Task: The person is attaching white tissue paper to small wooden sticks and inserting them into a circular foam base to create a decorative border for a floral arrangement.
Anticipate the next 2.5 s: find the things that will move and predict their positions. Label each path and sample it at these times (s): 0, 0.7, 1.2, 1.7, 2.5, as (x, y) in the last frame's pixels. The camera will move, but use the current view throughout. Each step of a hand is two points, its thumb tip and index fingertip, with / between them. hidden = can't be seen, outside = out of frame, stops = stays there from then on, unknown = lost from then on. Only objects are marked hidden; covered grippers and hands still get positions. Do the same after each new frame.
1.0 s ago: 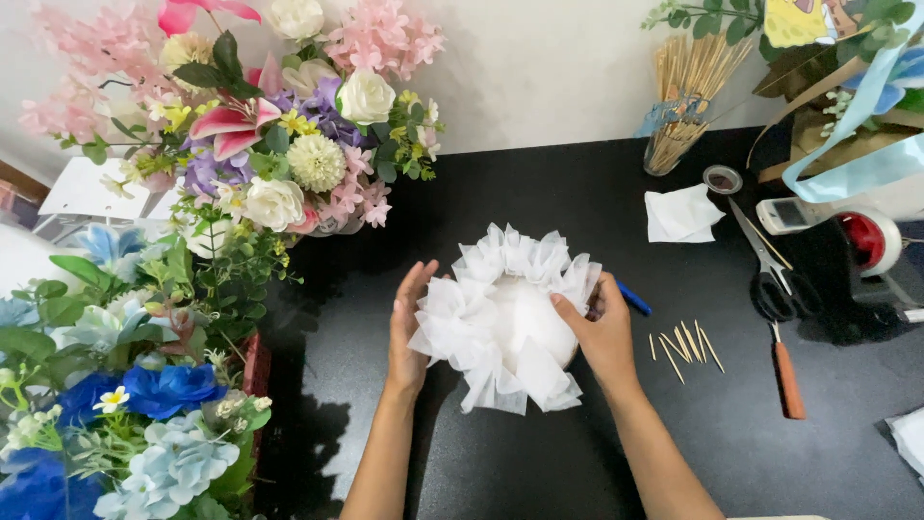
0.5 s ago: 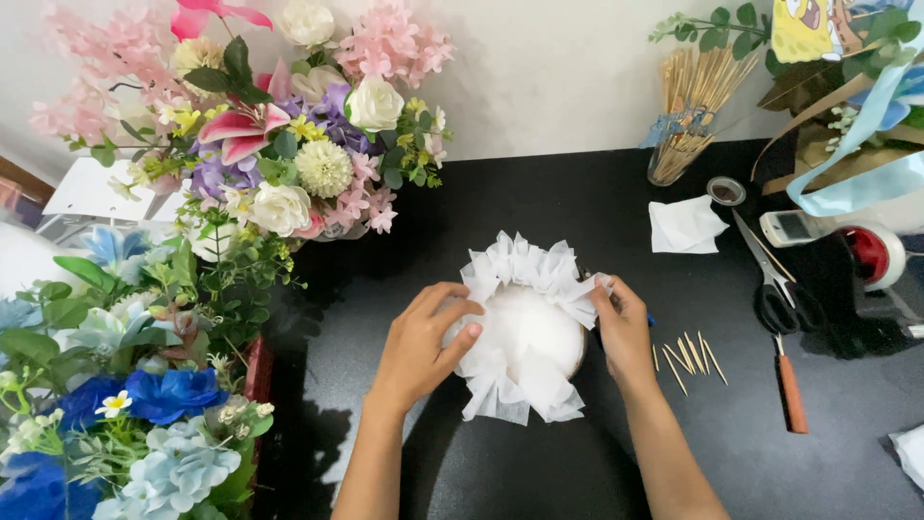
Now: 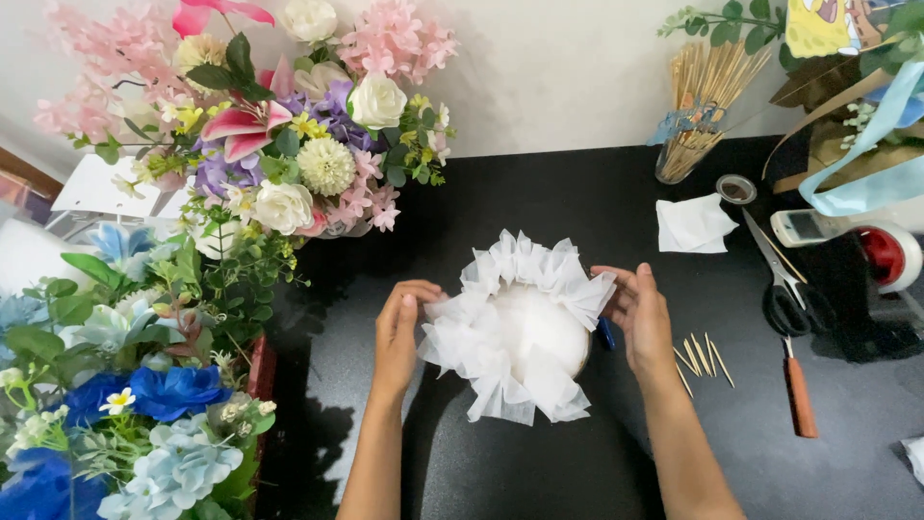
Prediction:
left hand: (402, 287)/(435, 299) (457, 291)/(454, 289) (456, 284)/(454, 281) (437, 237)/(480, 242) (426, 283)/(444, 277)
right hand: (645, 265)/(595, 270) (602, 276)/(587, 283) (548, 256)/(548, 264) (558, 238)/(546, 237) (602, 265)/(591, 261)

